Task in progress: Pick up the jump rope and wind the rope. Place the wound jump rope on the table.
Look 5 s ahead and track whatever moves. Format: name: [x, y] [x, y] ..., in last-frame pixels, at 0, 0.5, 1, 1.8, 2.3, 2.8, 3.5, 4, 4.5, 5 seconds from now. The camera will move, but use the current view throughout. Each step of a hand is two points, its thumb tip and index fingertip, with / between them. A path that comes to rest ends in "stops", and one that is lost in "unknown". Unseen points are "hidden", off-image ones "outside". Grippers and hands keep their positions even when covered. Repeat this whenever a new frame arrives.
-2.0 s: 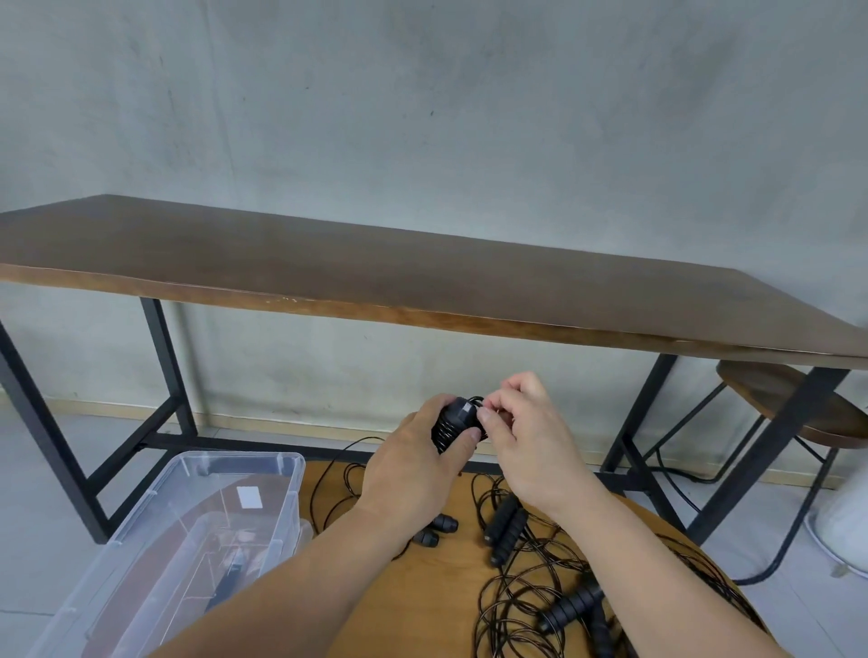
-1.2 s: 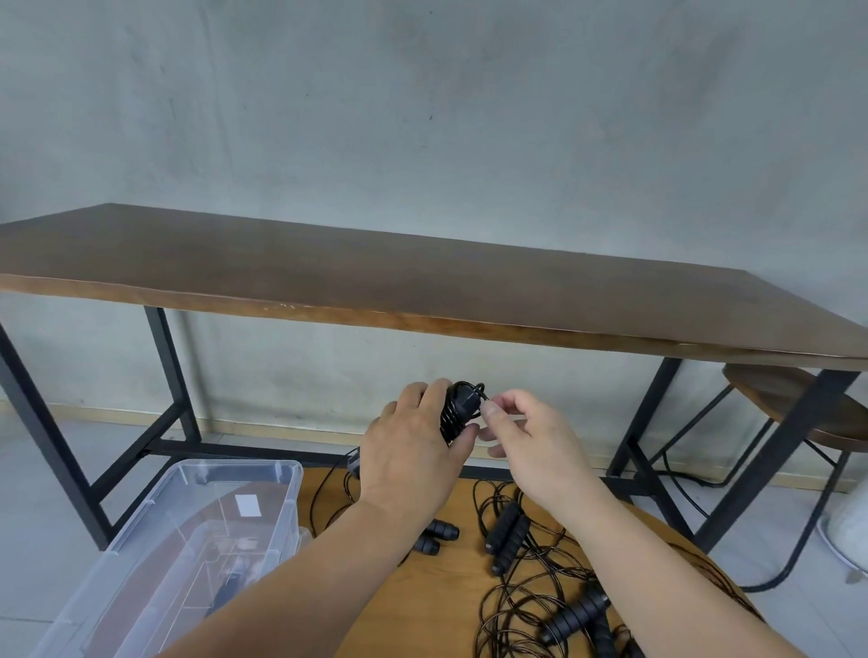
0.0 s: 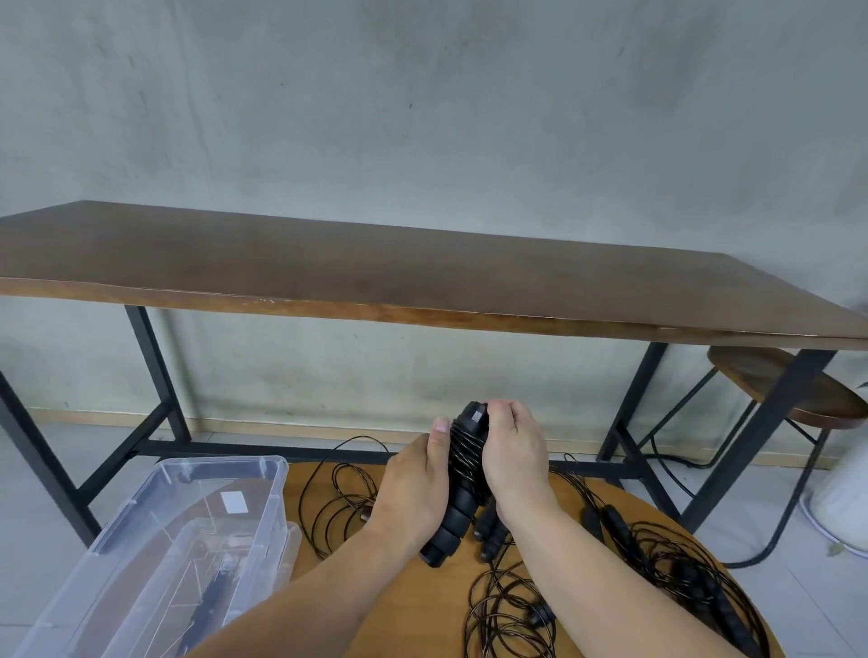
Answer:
black jump rope with foam handles: [460, 482] [468, 490] [485, 500] [428, 595] [329, 606] [307, 605] [305, 591] [302, 600] stops
black jump rope with foam handles: [366, 509] [366, 509] [366, 509] [366, 509] [366, 509] [366, 509] [366, 509] [366, 509] [382, 461] [408, 478]
left hand: [440, 414]/[449, 469] [451, 424]/[470, 460] [464, 442]/[483, 471] [396, 546]/[402, 553] [308, 588]/[316, 580] [291, 607]/[291, 590] [297, 608]/[297, 579] [383, 538]/[390, 541] [397, 515]/[397, 530] [411, 538]/[411, 547]
right hand: [496, 398]/[477, 410] [521, 393]/[484, 411] [508, 429]/[485, 449] [417, 565]/[417, 561] [333, 583]/[337, 594] [303, 588]/[314, 598] [329, 585]/[332, 597] [414, 499]/[414, 500] [413, 515]/[417, 508] [425, 541]/[416, 547]

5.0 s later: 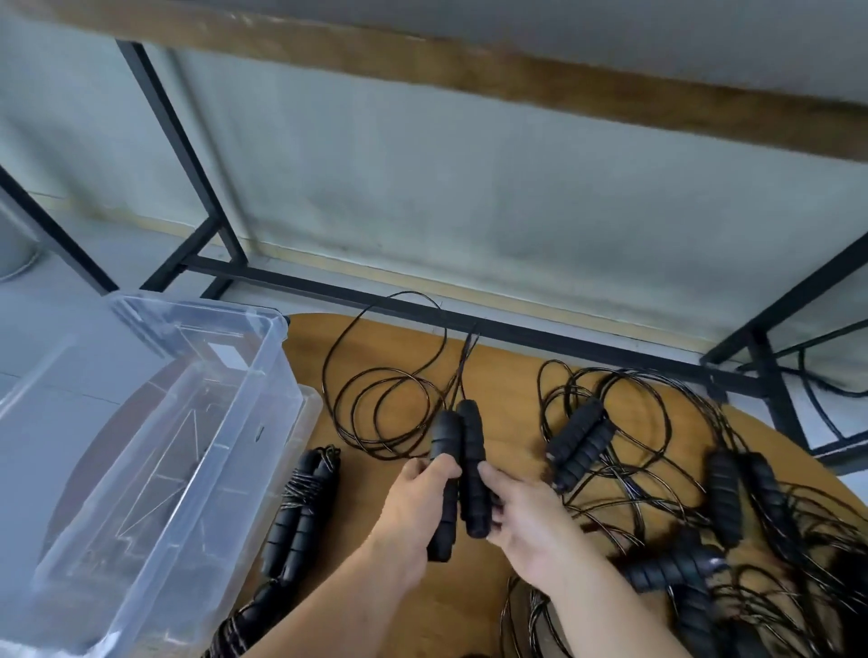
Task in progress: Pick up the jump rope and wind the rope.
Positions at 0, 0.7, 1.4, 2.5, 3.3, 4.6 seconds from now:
black jump rope with foam handles: [458, 475] outside outside hidden hidden hidden
left hand: [456, 466]/[455, 474] [583, 623]/[582, 518] outside/[647, 601] outside/[493, 573] outside/[437, 579] [717, 600]/[591, 422]
right hand: [477, 470]/[462, 473] [547, 610]/[513, 629] [651, 612]/outside [520, 626]/[495, 616] [472, 611]/[454, 568] [561, 549]/[529, 650]

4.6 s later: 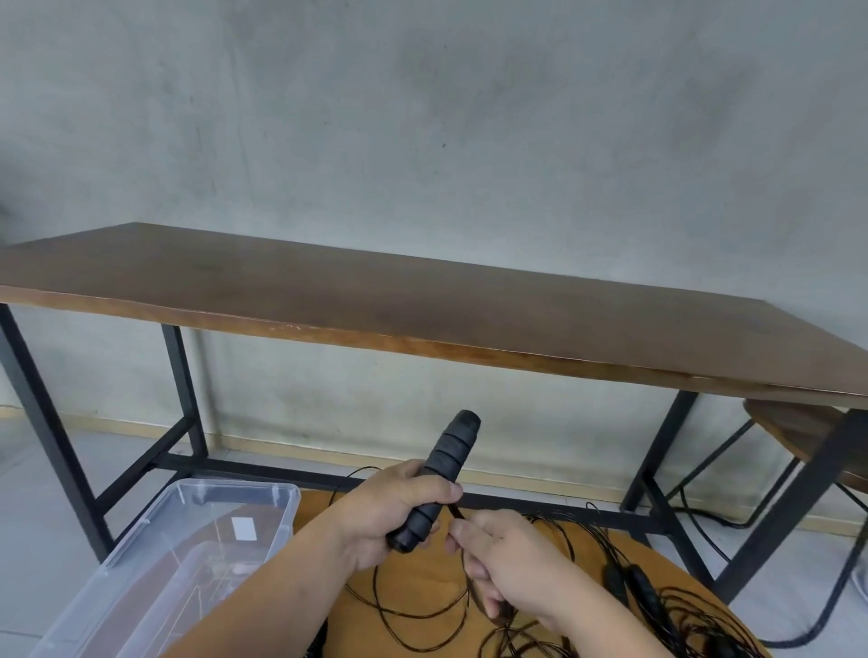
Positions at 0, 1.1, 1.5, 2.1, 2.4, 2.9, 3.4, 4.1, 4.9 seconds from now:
black jump rope with foam handles: [434, 482] [412, 491] [427, 466] [419, 467] [425, 481] [466, 524] [432, 456] [449, 523] [457, 464]
left hand: [466, 499]/[459, 490] [440, 511]/[443, 504] [456, 484]/[451, 488] [455, 482]/[448, 481] [432, 525]/[435, 477] [434, 556]/[465, 506] [432, 498]/[427, 462] [430, 515]/[437, 490] [451, 506]/[456, 425]
right hand: [450, 520]/[447, 559] [419, 558]/[431, 579] [450, 537]/[450, 550] [433, 511]/[427, 533] [462, 506]/[483, 539] [457, 487]/[469, 469] [442, 476]/[438, 495] [434, 510]/[445, 514] [444, 466]/[444, 473]

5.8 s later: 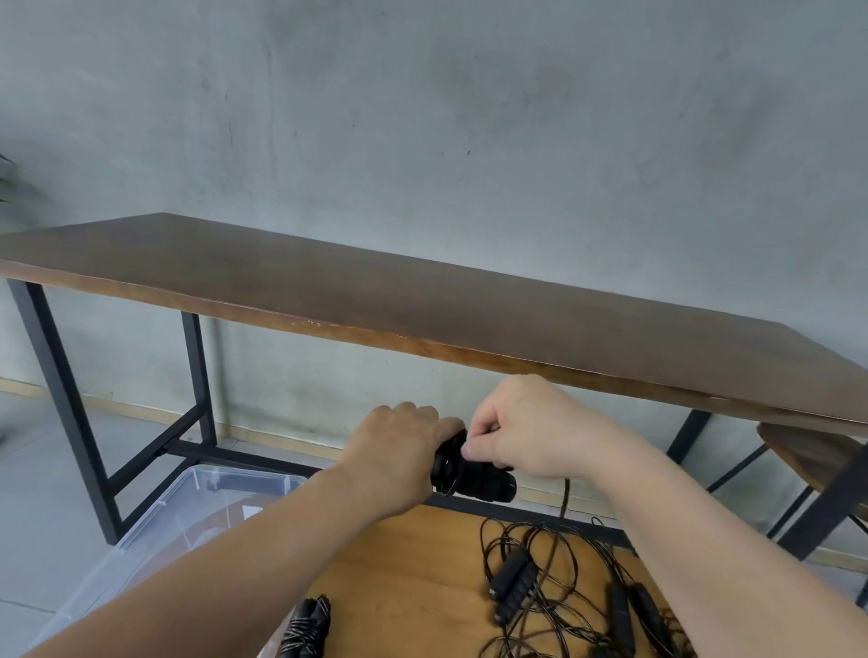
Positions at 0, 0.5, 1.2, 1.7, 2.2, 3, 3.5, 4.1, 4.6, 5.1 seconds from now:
black jump rope with foam handles: [454, 471] [461, 465] [438, 459] [446, 517] [439, 477] [432, 510] [446, 545] [447, 508] [456, 500] [448, 504]
left hand: [438, 450]/[458, 422] [446, 500]/[466, 463] [424, 469]/[444, 422] [434, 538]/[471, 504] [468, 524]/[476, 478] [420, 518]/[436, 468] [447, 576]/[460, 527] [480, 555]/[475, 494] [474, 542]/[483, 469] [447, 511]/[453, 455]
right hand: [460, 443]/[467, 460] [468, 420]/[477, 430] [451, 497]/[467, 524] [452, 485]/[457, 482] [464, 461]/[453, 481] [438, 549]/[456, 567] [444, 521]/[460, 510] [461, 471]/[450, 488] [484, 507]/[461, 531] [450, 549]/[462, 574]

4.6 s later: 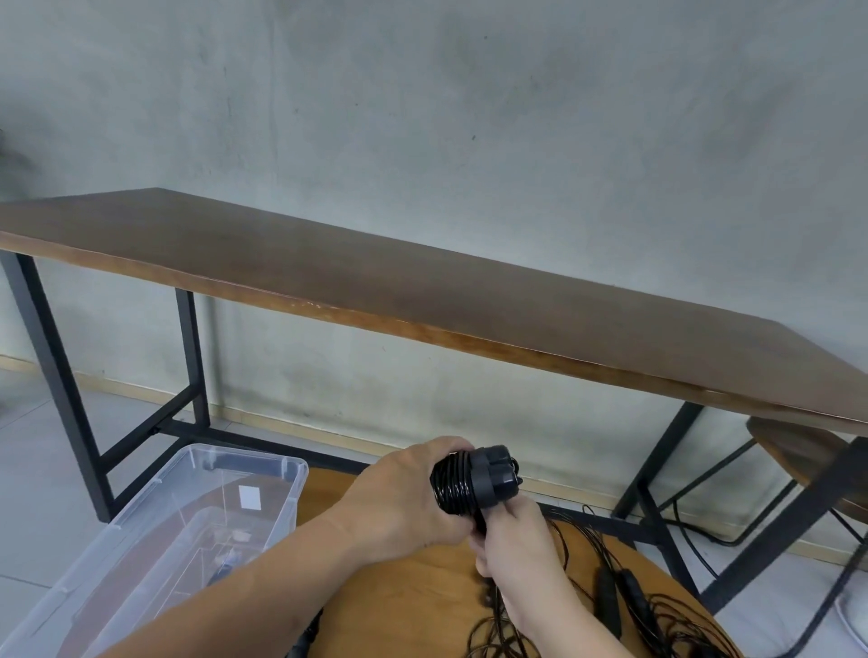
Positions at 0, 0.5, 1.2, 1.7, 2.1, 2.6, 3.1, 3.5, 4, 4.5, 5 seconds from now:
black jump rope with foam handles: [458, 483] [450, 487] [459, 503] [441, 456] [441, 465] [446, 501] [474, 532] [467, 521] [475, 512] [459, 506] [452, 496]
left hand: [477, 524]/[487, 453] [448, 494]/[456, 439] [494, 547]/[496, 475] [482, 482]/[480, 419] [475, 496]/[463, 414] [459, 515]/[475, 444] [507, 568]/[507, 497] [504, 569]/[510, 467] [512, 544]/[531, 474] [498, 476]/[500, 448] [474, 445]/[482, 445]
right hand: [485, 491]/[463, 513] [452, 531]/[463, 555] [474, 477]/[482, 465] [463, 453]/[446, 459] [466, 503]/[449, 524] [451, 542]/[467, 550] [498, 517]/[499, 516] [496, 501]/[501, 494] [501, 476]/[496, 483] [512, 460]/[494, 456] [516, 466]/[516, 447]

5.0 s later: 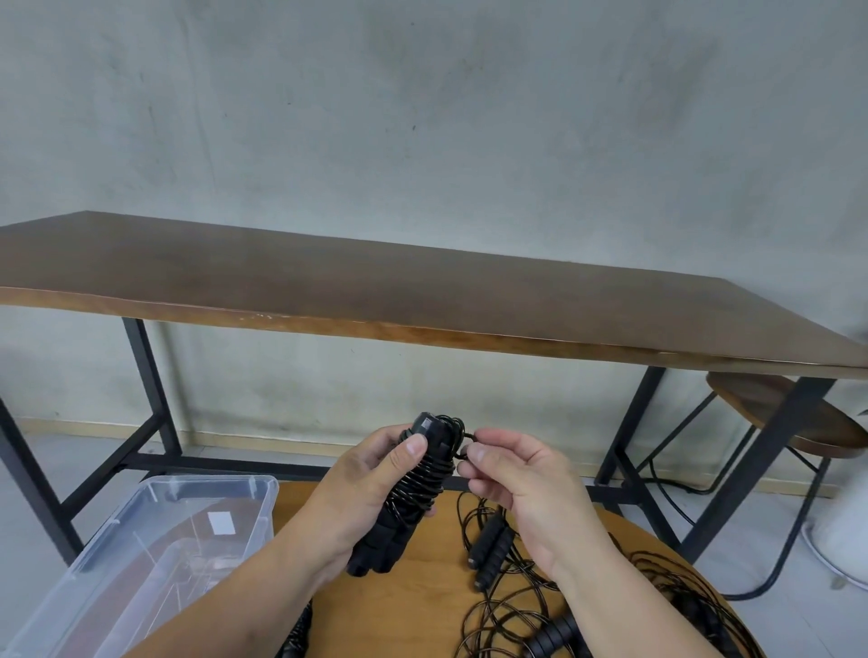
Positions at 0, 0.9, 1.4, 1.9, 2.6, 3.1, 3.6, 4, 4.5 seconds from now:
left hand: [422, 440]/[435, 438] [421, 441]/[430, 453] [425, 448]/[427, 455] [430, 454]/[433, 454] [426, 438]/[443, 454] [434, 448]/[435, 447] [434, 430]/[437, 451] [447, 435]/[440, 448] [431, 408]/[471, 456]
right hand: [470, 454]/[470, 435] [460, 453]/[459, 439] [456, 454]/[454, 446] [451, 460]/[462, 447] [466, 439]/[472, 446] [463, 443]/[464, 427] [475, 446]/[464, 444] [481, 452]/[473, 441] [489, 449]/[520, 456]

